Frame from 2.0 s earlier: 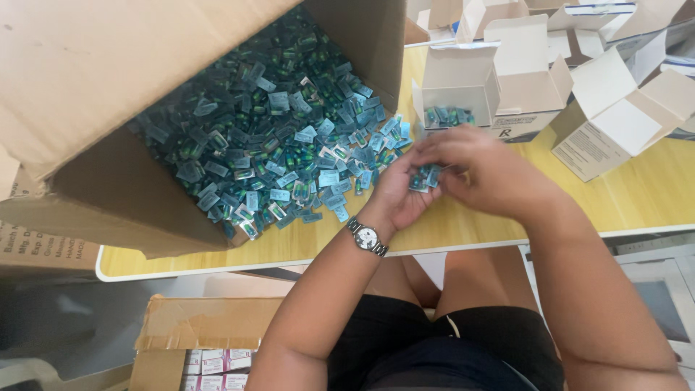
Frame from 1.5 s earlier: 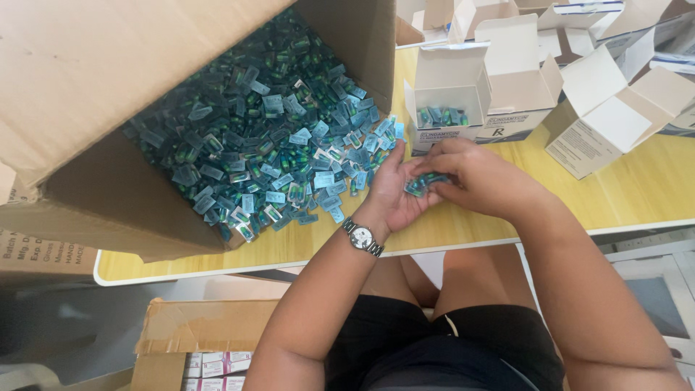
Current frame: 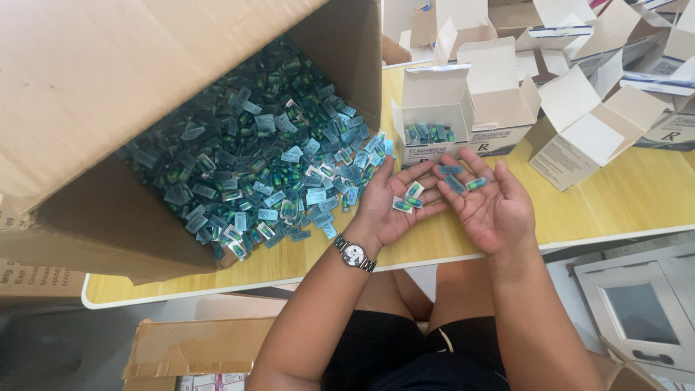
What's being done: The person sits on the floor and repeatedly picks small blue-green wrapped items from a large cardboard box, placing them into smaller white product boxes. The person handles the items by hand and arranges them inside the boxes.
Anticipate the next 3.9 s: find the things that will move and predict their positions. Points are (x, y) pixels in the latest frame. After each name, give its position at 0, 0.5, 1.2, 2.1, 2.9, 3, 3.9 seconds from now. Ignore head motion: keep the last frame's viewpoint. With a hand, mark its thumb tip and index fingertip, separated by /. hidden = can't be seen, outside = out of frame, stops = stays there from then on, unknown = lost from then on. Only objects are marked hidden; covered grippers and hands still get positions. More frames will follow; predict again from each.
few blue-green capsule blisters: (459, 179) (462, 187) (463, 190) (425, 195) hidden hidden hidden
small bunch of blue-green capsule blisters: hidden hidden hidden hidden (404, 208) (404, 206) (426, 185)
right hand: (500, 163)/(462, 155) (491, 173)/(463, 162) (509, 175)/(469, 165) (429, 204)/(425, 186) (431, 129)/(420, 121) (433, 129)/(411, 119) (427, 196)/(425, 181)

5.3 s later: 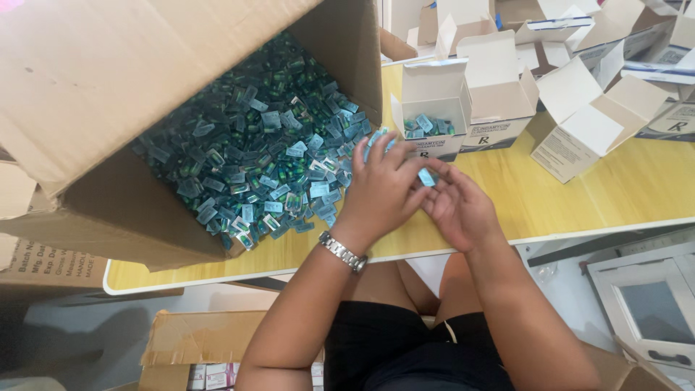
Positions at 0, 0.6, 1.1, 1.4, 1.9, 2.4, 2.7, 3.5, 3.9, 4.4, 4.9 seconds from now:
small bunch of blue-green capsule blisters: (426, 177) (435, 184) (435, 182) (440, 182) (434, 185) (434, 184) (432, 182) (434, 187) (431, 187) (429, 191) (428, 192)
left hand: (425, 192)/(428, 164) (394, 191)/(399, 174) (395, 192)/(396, 167) (380, 173)/(389, 170) (417, 185)/(425, 166) (389, 180)/(384, 171) (408, 180)/(409, 170) (377, 178)/(373, 176) (403, 179)/(399, 174) (419, 190)/(415, 183) (416, 190)/(422, 179)

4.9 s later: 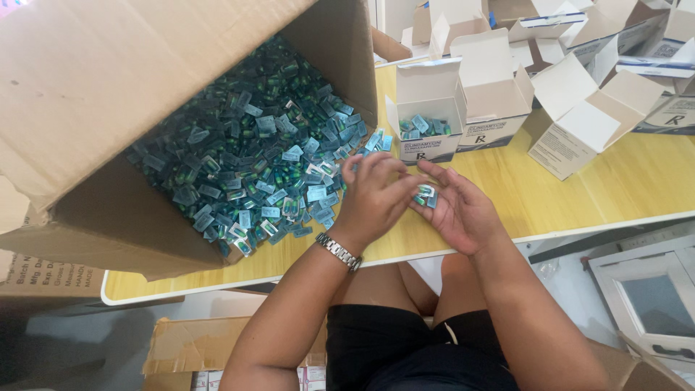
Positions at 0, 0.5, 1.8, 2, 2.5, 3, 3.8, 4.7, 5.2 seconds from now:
small white medicine box with blue trim: (428, 118) (428, 118) (428, 118) (428, 118) (422, 159) (437, 122) (433, 122) (433, 122) (443, 125)
left hand: (413, 194)/(419, 183) (386, 175)/(384, 171) (335, 163)/(333, 158) (344, 164)/(343, 160) (398, 196)/(381, 134) (354, 164)/(334, 128) (353, 160)/(354, 154) (395, 173)/(385, 129) (412, 160)/(410, 142)
right hand: (450, 170)/(420, 166) (434, 181)/(425, 165) (346, 194)/(335, 153) (401, 161)/(399, 136) (418, 187)/(414, 185) (424, 148)/(413, 132) (367, 166)/(361, 153) (457, 138)/(489, 125) (443, 143)/(487, 123)

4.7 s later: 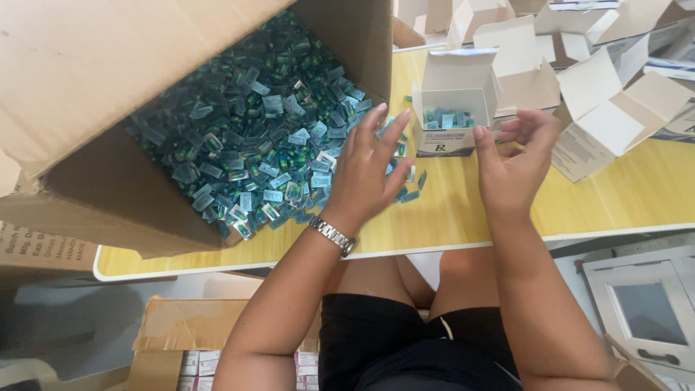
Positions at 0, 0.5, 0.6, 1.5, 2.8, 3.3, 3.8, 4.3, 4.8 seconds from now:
small white medicine box with blue trim: (454, 111) (464, 112) (466, 122) (426, 114) (535, 165) (527, 161) stops
handful of blue-green capsule blisters: hidden hidden hidden hidden hidden (400, 135) (388, 122) (406, 179) (391, 187)
left hand: (410, 160)/(404, 113) (428, 147)/(428, 128) (421, 160)/(425, 139) (394, 142)/(392, 129) (435, 201)/(435, 153) (403, 151)/(419, 134) (382, 108)/(388, 102) (403, 164)/(412, 155) (377, 172)/(392, 162)
right hand: (478, 127)/(514, 114) (462, 132)/(511, 112) (473, 121)/(503, 107) (424, 159)/(453, 131) (578, 153)/(571, 142) (495, 205)/(531, 199) (422, 188)/(428, 170) (426, 177)/(426, 164) (457, 172)/(444, 162)

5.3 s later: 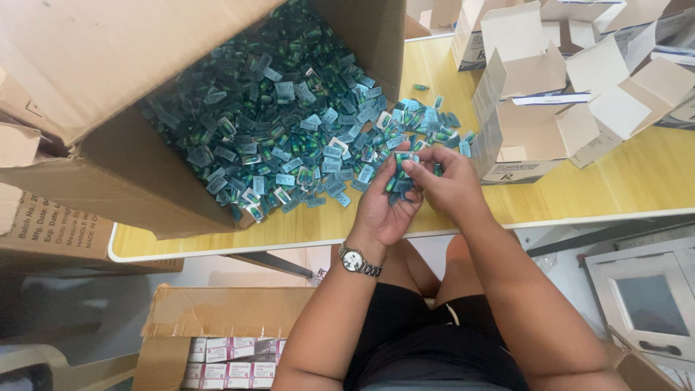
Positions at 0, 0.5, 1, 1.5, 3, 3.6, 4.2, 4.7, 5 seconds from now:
few blue-green capsule blisters: (437, 168) (438, 164) (438, 163) (441, 148) (556, 128) (531, 140) (506, 152) (506, 152) hidden
left hand: (390, 160)/(404, 144) (391, 161)/(403, 144) (400, 162)/(408, 144) (386, 160)/(400, 145) (380, 162)/(396, 149) stops
right hand: (407, 164)/(413, 162) (414, 155)/(412, 157) (410, 158)/(412, 159) (454, 125)/(437, 137) (577, 93)/(557, 100) (446, 158)/(460, 137) (419, 177)/(416, 163) (523, 129)/(556, 115) (405, 169)/(410, 147)

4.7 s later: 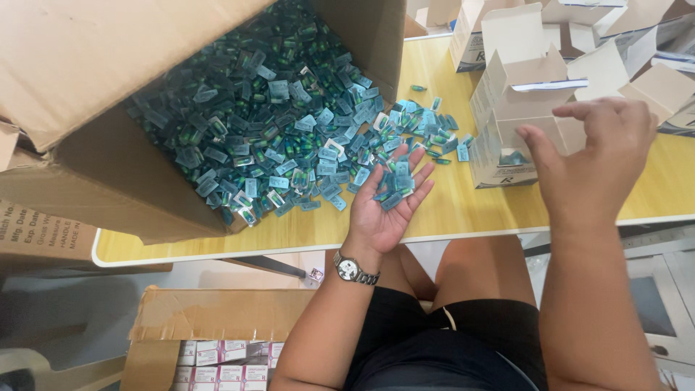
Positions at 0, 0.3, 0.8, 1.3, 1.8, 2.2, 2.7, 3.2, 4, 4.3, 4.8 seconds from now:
right hand: (528, 134)/(563, 121) (407, 173)/(412, 151) (422, 168)/(419, 151) (421, 165)/(423, 153) (509, 136)/(530, 117) (400, 193)/(402, 174) (456, 159)/(461, 158) (483, 144)/(480, 138) (419, 183)/(419, 168) (409, 189)/(412, 174) (529, 133)/(547, 117)

